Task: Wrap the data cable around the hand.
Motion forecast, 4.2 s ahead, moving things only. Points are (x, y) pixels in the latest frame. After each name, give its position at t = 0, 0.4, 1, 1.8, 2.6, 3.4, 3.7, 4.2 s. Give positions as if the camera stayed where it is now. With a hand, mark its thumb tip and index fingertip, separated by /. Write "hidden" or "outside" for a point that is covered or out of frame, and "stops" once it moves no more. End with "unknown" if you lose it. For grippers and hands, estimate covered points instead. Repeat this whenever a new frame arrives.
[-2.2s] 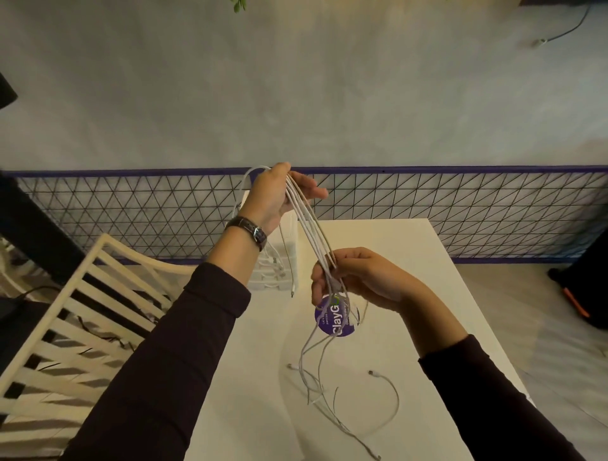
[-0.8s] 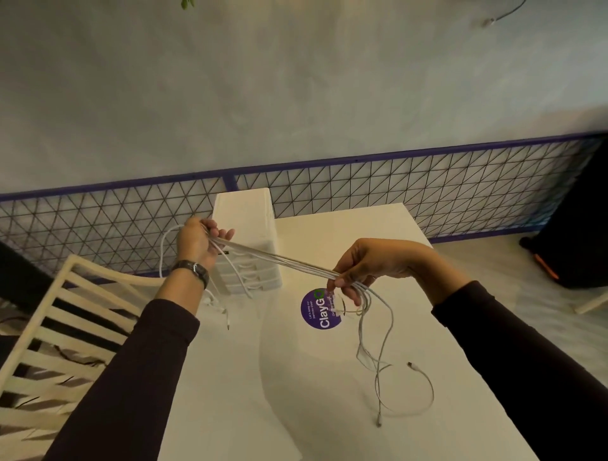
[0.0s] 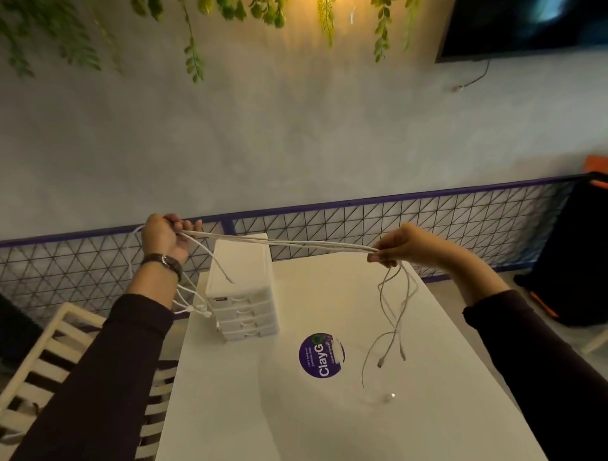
bundle of white data cables: (290, 243) (287, 265) (278, 269) (261, 339) (320, 335) (311, 348) (329, 372) (336, 382)
left hand: (173, 222)/(177, 217) (163, 227)/(166, 222) (141, 234)/(140, 233) (266, 250)/(269, 275) (332, 348)/(333, 395) (311, 380)/(308, 416) (273, 379)/(285, 340) (302, 352)/(304, 349)
right hand: (371, 258)/(369, 261) (374, 289)/(372, 289) (382, 286)/(380, 288) (322, 308)/(309, 323) (315, 272)/(315, 290) (309, 260)/(307, 285) (292, 289)/(305, 310) (284, 345)/(301, 365)

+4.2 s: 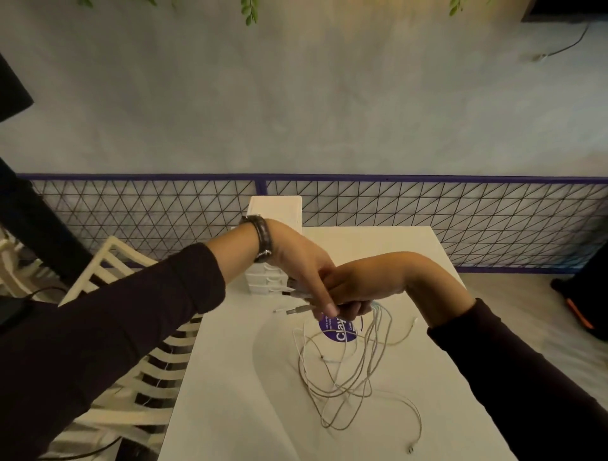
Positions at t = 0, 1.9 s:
bundle of white data cables: (366, 342) (313, 274)
left hand: (336, 308)/(336, 307) (323, 183)/(364, 185)
right hand: (318, 299)/(333, 320) (300, 271)/(289, 288)

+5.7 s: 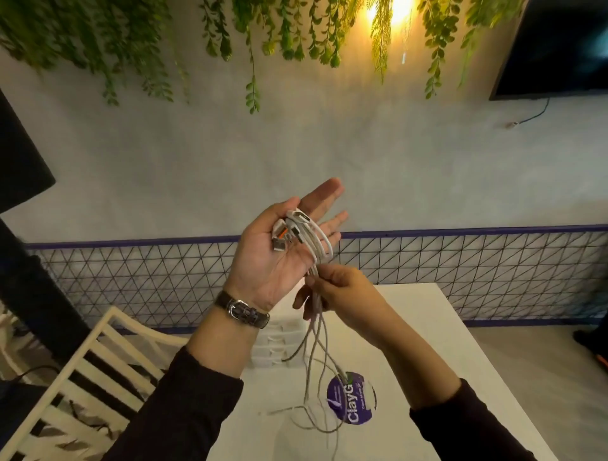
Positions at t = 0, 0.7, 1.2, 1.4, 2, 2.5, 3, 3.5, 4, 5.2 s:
bundle of white data cables: (313, 249) (294, 207) (287, 229) (284, 241) (313, 304) (311, 384) (314, 381) (311, 302) (308, 264) (309, 316)
left hand: (305, 202)/(341, 191) (280, 158)/(323, 139) (288, 180)/(319, 174) (300, 220)/(318, 196) (331, 319)/(365, 283) (340, 358)/(352, 409) (335, 346)/(353, 386) (315, 268)/(359, 276) (311, 225)/(321, 223) (338, 330)/(364, 308)
right hand: (308, 276)/(293, 279) (307, 277)/(286, 283) (321, 308)/(299, 317) (325, 304)/(311, 311) (333, 320)/(347, 351) (341, 337)/(330, 331) (327, 341)/(314, 326) (323, 271)/(316, 256) (319, 278)/(306, 286) (332, 343)/(343, 351)

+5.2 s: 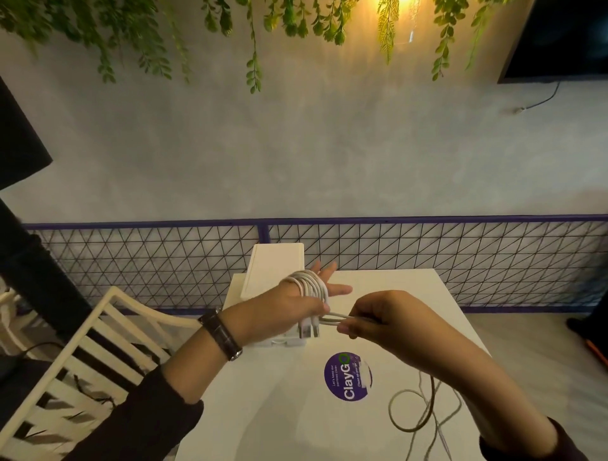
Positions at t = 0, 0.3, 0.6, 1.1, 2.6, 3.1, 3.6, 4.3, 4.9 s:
bundle of white data cables: (310, 295) (313, 318) (324, 358) (318, 364) (322, 351) (314, 266) (303, 285) (309, 329) (312, 373)
left hand: (338, 309)/(364, 288) (332, 345)/(341, 293) (360, 342)/(351, 386) (347, 327)/(343, 367) (342, 313)/(362, 341) (312, 237)/(347, 231) (318, 295)/(322, 263) (341, 346)/(338, 314) (333, 335)/(332, 389)
right hand: (332, 321)/(342, 329) (343, 330)/(341, 322) (344, 320)/(336, 314) (329, 327)/(316, 323) (333, 280)/(323, 272) (303, 315)/(299, 317) (338, 337)/(335, 356) (364, 341)/(365, 351) (361, 331)/(340, 325)

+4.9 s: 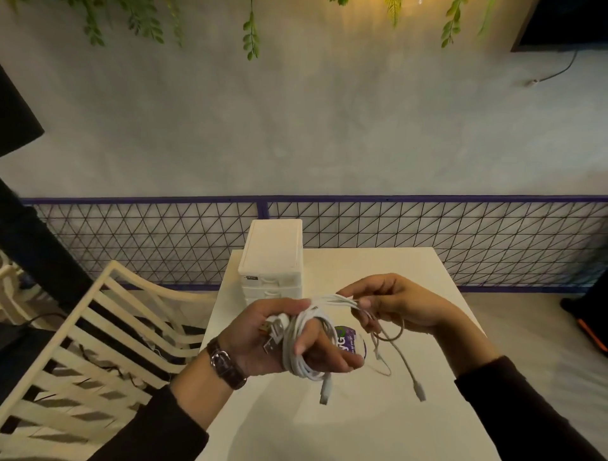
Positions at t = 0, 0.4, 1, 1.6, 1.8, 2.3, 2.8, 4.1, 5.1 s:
bundle of white data cables: (304, 340) (284, 310) (276, 306) (279, 293) (283, 281) (307, 293) (319, 335) (306, 335) (324, 312)
left hand: (325, 303)/(322, 354) (300, 276)/(309, 305) (288, 277)/(302, 297) (284, 252)/(306, 265) (279, 251)/(305, 252) (328, 329)/(338, 277) (349, 338)/(342, 351) (323, 293)/(351, 306) (335, 285)/(331, 265)
right hand: (354, 302)/(333, 296) (358, 286)/(352, 290) (361, 285)/(357, 270) (300, 291)/(298, 301) (305, 300)/(292, 308) (324, 312)/(332, 337) (331, 307)/(337, 303) (318, 303)/(297, 285) (327, 289)/(310, 267)

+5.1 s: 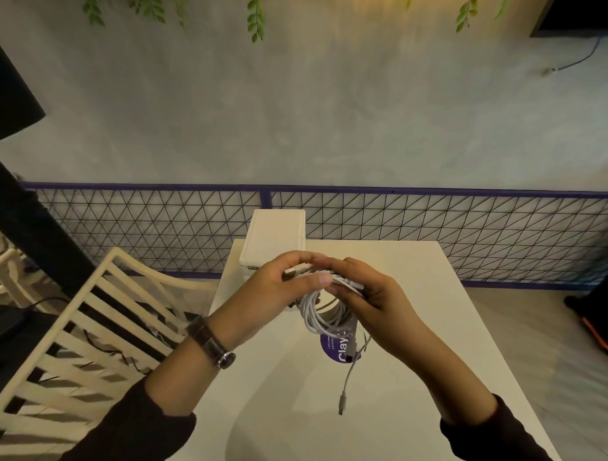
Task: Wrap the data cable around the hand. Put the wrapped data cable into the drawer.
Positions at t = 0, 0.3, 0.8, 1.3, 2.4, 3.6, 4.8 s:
bundle of white data cables: (325, 306) (325, 300) (315, 309) (288, 300) (299, 309) (324, 322) (330, 323)
left hand: (337, 280)/(333, 258) (325, 267)/(325, 256) (315, 266)/(311, 268) (280, 256)/(279, 262) (287, 266)/(291, 278) (319, 282)/(318, 288) (334, 275)/(327, 286)
right hand: (328, 283)/(311, 260) (322, 276)/(314, 248) (309, 284)/(320, 248) (322, 356)/(329, 321) (325, 314)/(330, 301) (308, 328)/(301, 281) (322, 293)/(316, 295)

